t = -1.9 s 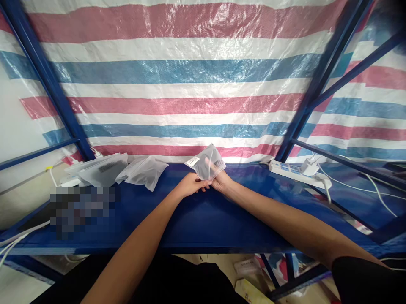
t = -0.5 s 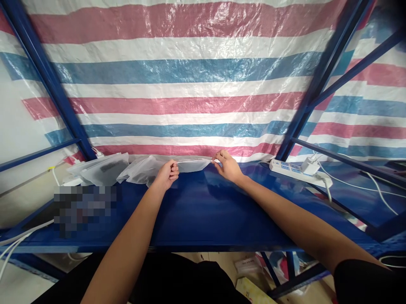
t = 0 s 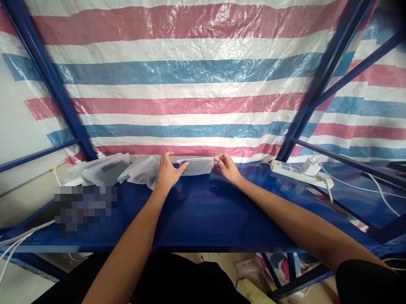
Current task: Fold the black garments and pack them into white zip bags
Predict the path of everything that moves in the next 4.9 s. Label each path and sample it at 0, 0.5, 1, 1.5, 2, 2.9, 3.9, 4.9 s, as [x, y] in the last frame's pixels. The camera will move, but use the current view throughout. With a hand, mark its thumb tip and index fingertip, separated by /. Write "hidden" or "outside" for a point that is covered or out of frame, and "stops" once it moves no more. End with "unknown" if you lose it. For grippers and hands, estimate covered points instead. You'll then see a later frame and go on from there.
frosted white zip bag: [194, 165] [168, 169] [164, 170] [164, 170] [164, 170] [164, 170] [164, 170] [151, 170]
frosted white zip bag: [107, 170] [107, 170] [107, 170] [107, 171] [169, 151] [191, 173] stops
frosted zip bag with printed logo: [143, 171] [143, 171] [143, 171] [143, 171] [143, 171] [141, 168] [127, 171] [126, 169]
left hand: [187, 163]/[175, 153] [165, 164]/[163, 164] [157, 159]/[154, 158] [137, 167]/[137, 164] [160, 155]/[166, 153] [143, 169]/[142, 164] [153, 162]/[152, 160] [143, 158]/[146, 156]
right hand: [216, 158]/[217, 160] [201, 179]/[198, 164] [200, 184]/[194, 171] [200, 184]/[194, 172] [199, 182]/[197, 162] [206, 170]/[205, 166] stops

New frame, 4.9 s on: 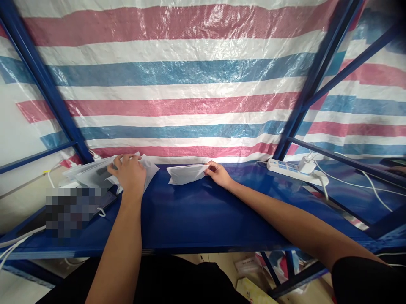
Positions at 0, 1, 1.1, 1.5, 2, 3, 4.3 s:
frosted white zip bag: [187, 174] [182, 174] [182, 174] [188, 170] [192, 171] [196, 165] [182, 175]
black garment with orange lettering: hidden hidden hidden hidden [195, 171] [206, 165] hidden
left hand: [140, 159]/[142, 158] [195, 172]/[199, 171] [194, 172]/[197, 172] [177, 164]/[179, 164] [182, 165]/[182, 166] [194, 172]/[196, 176] [172, 177]/[169, 182]
right hand: [203, 171]/[204, 168] [201, 174]/[196, 172] [201, 173]/[196, 173] [209, 162]/[208, 163] [205, 169]/[199, 165] [203, 167]/[202, 172] unknown

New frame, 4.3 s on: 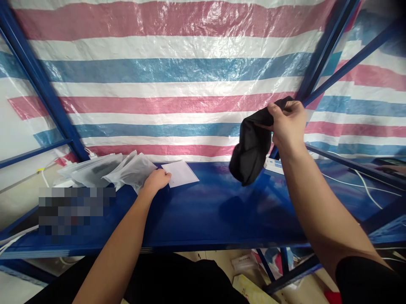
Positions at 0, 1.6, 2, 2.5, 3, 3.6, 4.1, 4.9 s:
frosted white zip bag: [137, 171] [137, 171] [137, 171] [137, 171] [137, 171] [137, 171] [139, 169] [178, 169]
frosted white zip bag: [180, 173] [178, 175] [177, 178] [173, 179] [174, 179] [173, 179] [172, 183] [172, 183]
black garment with orange lettering: hidden [257, 197] [252, 198] [248, 193] [241, 189] stops
left hand: [170, 175]/[166, 181] [181, 175]/[179, 178] [182, 174]/[177, 172] [188, 179]/[181, 170] [179, 174]/[174, 168] [182, 175]/[171, 167] [147, 159]/[145, 157] [172, 166]/[174, 168]

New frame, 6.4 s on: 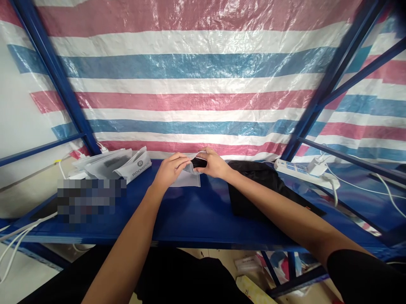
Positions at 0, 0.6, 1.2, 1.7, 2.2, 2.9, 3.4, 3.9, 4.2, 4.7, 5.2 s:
frosted white zip bag: [188, 164] [196, 155] [187, 154] [174, 168] [179, 174] [179, 174] [179, 174] [179, 174] [176, 172] [179, 176] [180, 176]
black garment with orange lettering: [198, 162] [196, 156] [197, 155] [215, 145] [197, 152] [196, 151] [266, 168] [266, 187] stops
left hand: [188, 162]/[192, 161] [183, 152]/[187, 158] [172, 153]/[174, 161] [164, 159]/[163, 163] [190, 159]/[190, 158] [185, 150]/[185, 145] [216, 121]/[215, 121] [195, 154]/[194, 152] [169, 167]/[166, 162] [179, 170]/[180, 169] [185, 171]/[180, 164]
right hand: [195, 169]/[194, 159] [199, 155]/[202, 157] [204, 149]/[204, 150] [227, 134]/[224, 136] [206, 141]/[206, 146] [201, 148]/[198, 145] [275, 117]/[270, 120] [265, 152]/[269, 151] [204, 168]/[198, 162] [199, 173]/[188, 170] [198, 173]/[188, 168]

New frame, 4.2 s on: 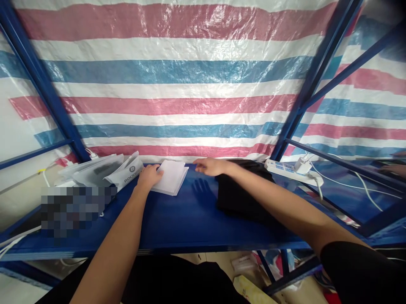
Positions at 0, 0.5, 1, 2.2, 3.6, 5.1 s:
frosted white zip bag: [169, 177] [171, 181] [172, 181] [172, 181] [167, 188] [167, 188]
frosted zip bag with printed logo: [126, 171] [126, 171] [126, 171] [126, 171] [167, 172] [172, 166]
left hand: [162, 171]/[160, 166] [173, 173]/[173, 172] [179, 174]/[173, 167] [181, 174]/[170, 168] [176, 169]/[179, 168] [176, 160]/[181, 157]
right hand: [197, 170]/[192, 164] [193, 175]/[182, 173] [192, 176]/[181, 171] [191, 176]/[181, 170] [185, 168]/[184, 169] [178, 172]/[178, 157]

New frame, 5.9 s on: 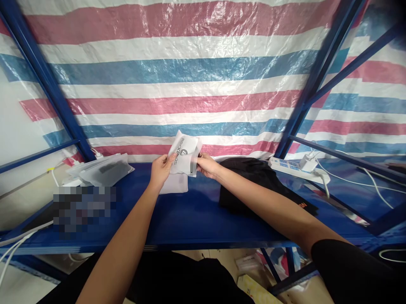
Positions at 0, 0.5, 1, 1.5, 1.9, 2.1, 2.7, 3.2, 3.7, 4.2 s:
frosted zip bag with printed logo: [185, 154] [176, 156] [170, 150] [166, 146] [164, 152] [163, 151] [163, 155] [169, 175] [167, 182] [167, 182]
black garment: [193, 160] [196, 165] [192, 162] [188, 160] [187, 166] [187, 166] [188, 167] [197, 157] [185, 158] [178, 150]
left hand: [175, 154]/[174, 161] [166, 152]/[164, 156] [162, 153]/[154, 148] [165, 156]/[162, 143] [152, 147]/[155, 147] [150, 148]/[153, 148] [149, 148]/[150, 149] [163, 168]/[159, 161] [175, 157]/[177, 156] [151, 151]/[145, 148]
right hand: [185, 158]/[186, 158] [199, 166]/[195, 164] unknown

